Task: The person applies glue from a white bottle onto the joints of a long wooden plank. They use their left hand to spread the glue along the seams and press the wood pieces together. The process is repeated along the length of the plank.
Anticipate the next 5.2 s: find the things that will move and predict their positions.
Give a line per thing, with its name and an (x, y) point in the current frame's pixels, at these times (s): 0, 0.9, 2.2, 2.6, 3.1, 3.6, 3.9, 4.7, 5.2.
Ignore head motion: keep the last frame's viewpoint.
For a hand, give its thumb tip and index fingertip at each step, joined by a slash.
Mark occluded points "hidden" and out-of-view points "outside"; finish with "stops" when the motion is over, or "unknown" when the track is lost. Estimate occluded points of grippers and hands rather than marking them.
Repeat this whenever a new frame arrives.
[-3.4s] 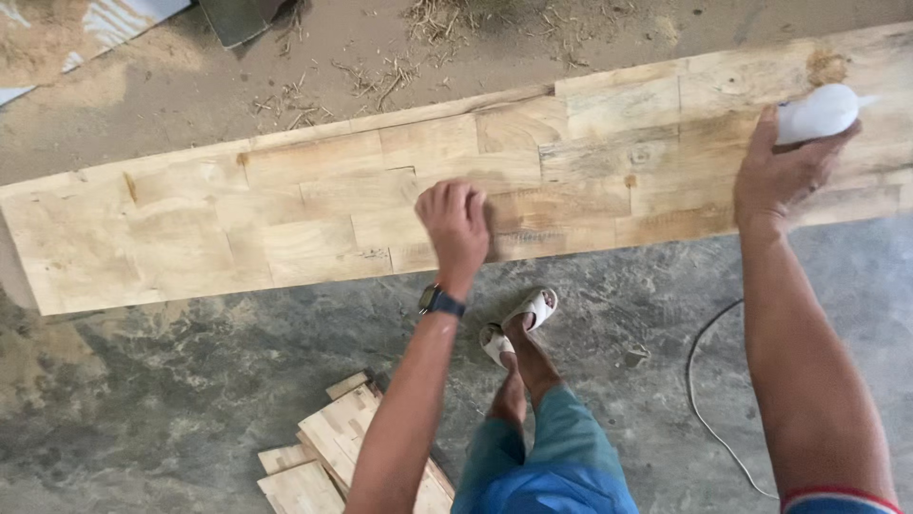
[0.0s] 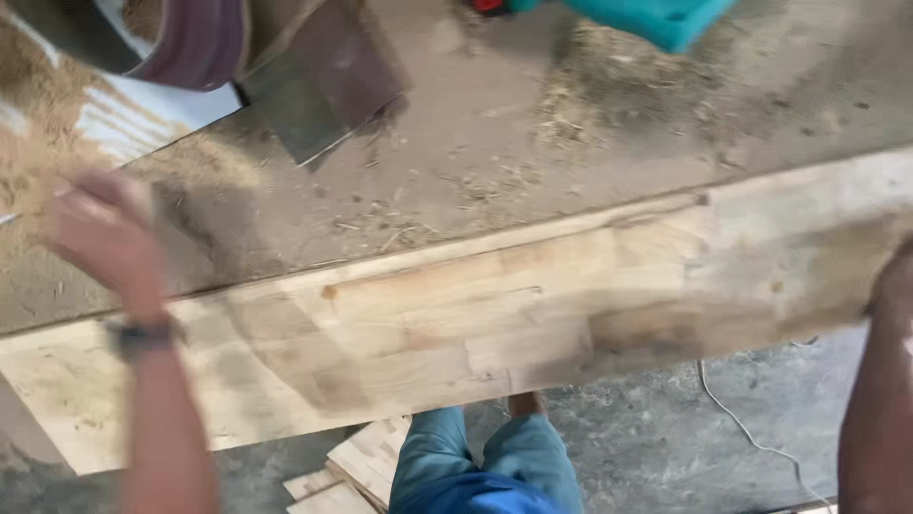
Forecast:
left hand: (81, 190)/(95, 209) (616, 277)/(608, 216) (641, 311)/(656, 232) (646, 286)/(687, 206) (652, 277)/(694, 221) (602, 282)/(608, 197) (636, 273)/(657, 197) (647, 264)/(676, 194) (636, 263)/(659, 189)
right hand: outside/(899, 220) outside outside outside outside outside outside outside outside

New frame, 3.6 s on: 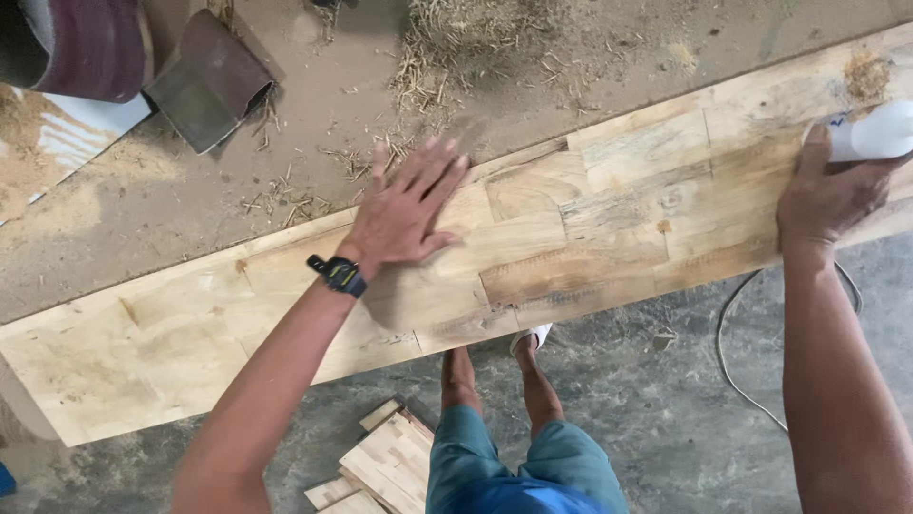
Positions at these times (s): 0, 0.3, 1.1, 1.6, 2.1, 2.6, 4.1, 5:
white plastic glue bottle: (874, 134) (871, 133) (870, 136) (874, 132) (872, 131) (867, 136) (588, 196) (591, 209)
left hand: (464, 241)/(465, 162) (494, 229)/(514, 157) (504, 220)/(526, 151) (497, 221)/(516, 149) (462, 263)/(490, 201) (496, 221)/(487, 166) (74, 287)/(64, 271) (26, 170)/(27, 168)
right hand: (822, 129)/(902, 137) (822, 128)/(876, 137) (824, 126)/(870, 141) (824, 125)/(879, 133) (816, 125)/outside (821, 128)/(868, 139) (558, 195)/(607, 189) (565, 207)/(616, 200)

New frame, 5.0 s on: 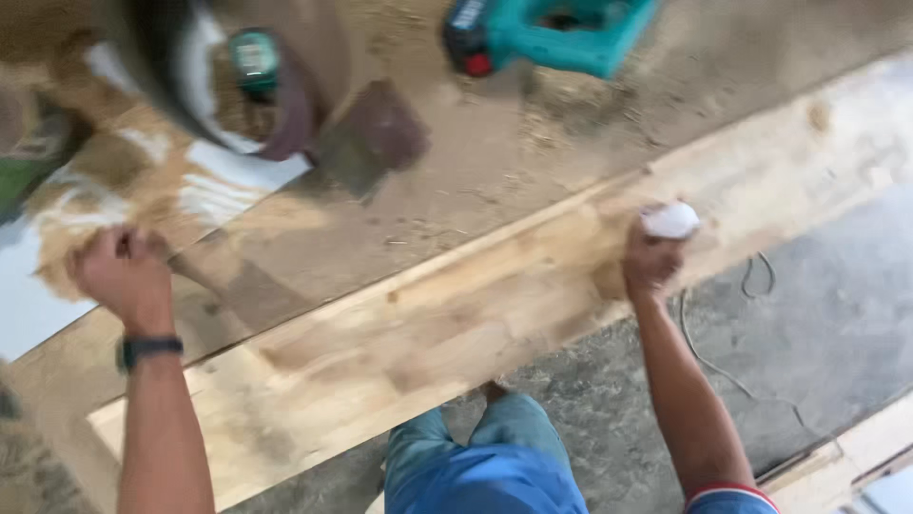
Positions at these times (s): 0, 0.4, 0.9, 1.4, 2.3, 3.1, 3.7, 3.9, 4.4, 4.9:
left hand: (148, 240)/(149, 238) (543, 243)/(541, 242) (573, 219)/(581, 211) (593, 250)/(574, 211) (595, 248)/(575, 207) (578, 244)/(582, 201) (591, 241)/(598, 196) (592, 240)/(596, 191) (593, 244)/(601, 199) (602, 234)/(606, 181)
right hand: (648, 222)/(687, 213) (635, 215)/(683, 212) stops

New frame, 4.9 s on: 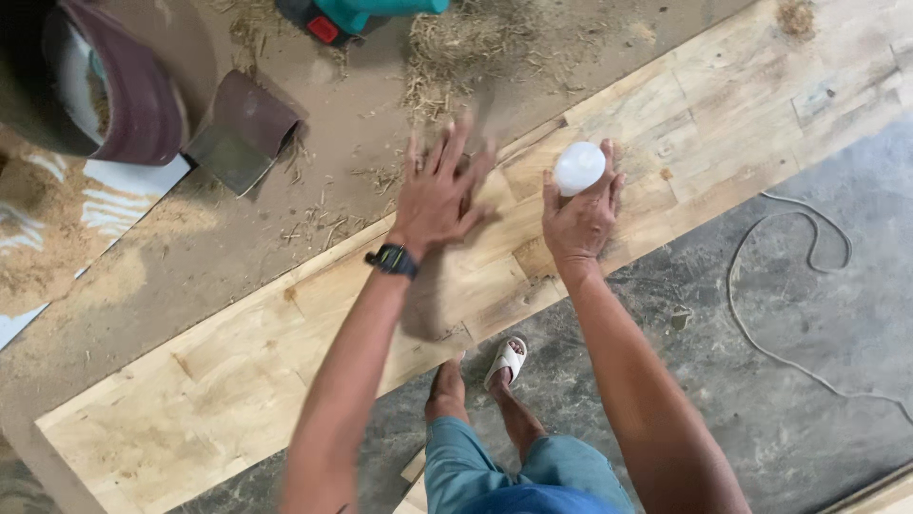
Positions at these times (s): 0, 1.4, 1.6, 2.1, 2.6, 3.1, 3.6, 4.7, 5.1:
white plastic glue bottle: (578, 168) (575, 178) (552, 229) (520, 252) (515, 249) (520, 248) (522, 246) (532, 234) (546, 222)
left hand: (500, 200)/(497, 137) (360, 296)/(312, 282) (361, 294)/(313, 282) (358, 295)/(311, 282) stops
right hand: (546, 175)/(608, 146) (545, 183)/(599, 157) (515, 247)/(556, 216) (502, 276)/(531, 269) (502, 269)/(531, 264) (505, 266)/(530, 262) (504, 260)/(527, 258) (509, 247)/(529, 256) (528, 231)/(546, 242)

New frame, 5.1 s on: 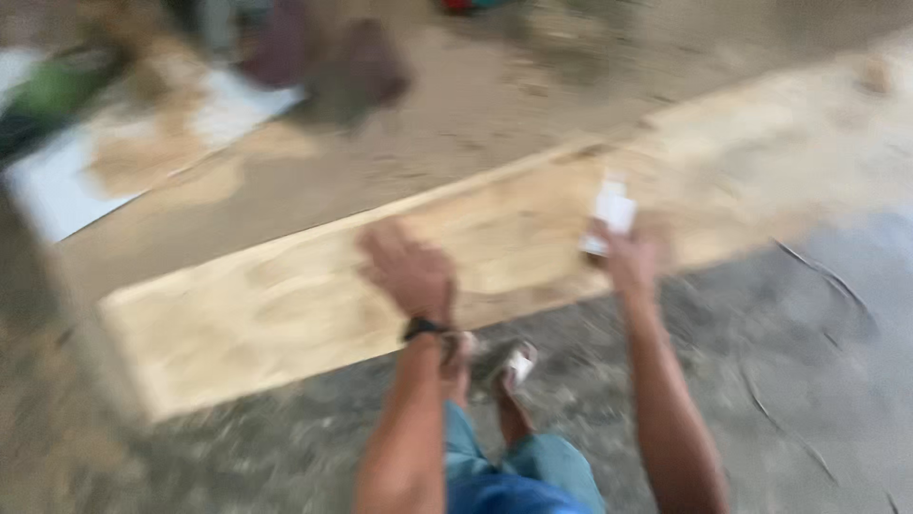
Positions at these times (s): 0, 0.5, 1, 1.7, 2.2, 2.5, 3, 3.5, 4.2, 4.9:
white plastic glue bottle: (609, 217) (620, 209) (628, 208) (629, 219) (610, 205) (604, 201) (598, 197) stops
left hand: (423, 249)/(390, 220) (423, 252)/(381, 223) (204, 182)/(204, 178) (151, 109)/(145, 106) (481, 167)/(478, 169) (534, 164)/(530, 163) (509, 175)/(516, 174) (484, 191)/(491, 177) (513, 202)/(531, 175) (528, 224)/(542, 184)
right hand: (593, 220)/(604, 237) (594, 199)/(638, 203) (608, 196)/(652, 214) (601, 205)/(656, 233) (571, 200)/(620, 217) (572, 195)/(625, 203) (569, 190)/(618, 194) stops

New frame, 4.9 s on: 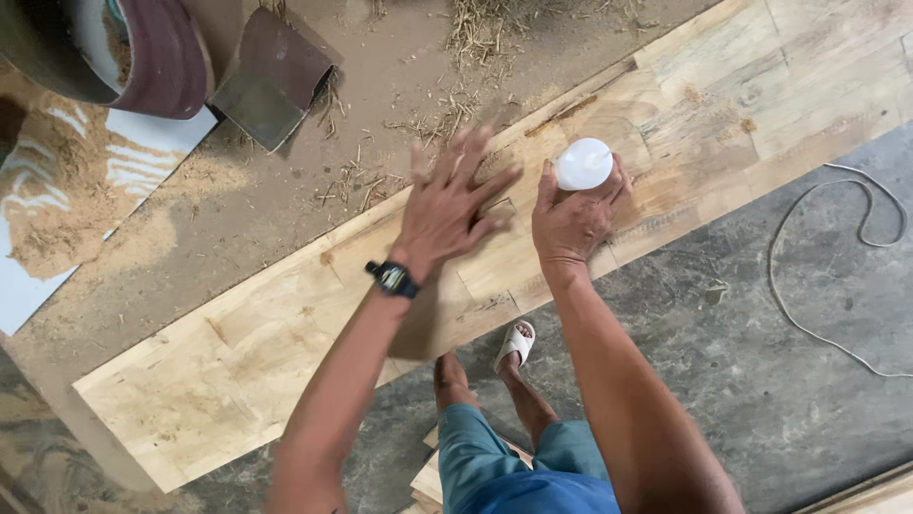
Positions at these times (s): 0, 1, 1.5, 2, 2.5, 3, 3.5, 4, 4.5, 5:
left hand: (509, 218)/(517, 164) (524, 190)/(520, 122) (528, 188)/(508, 140) (521, 189)/(515, 142) (497, 193)/(498, 131) (509, 206)/(527, 145) (506, 191)/(517, 124) (504, 196)/(519, 132) (501, 195)/(510, 136) (525, 197)/(535, 143)

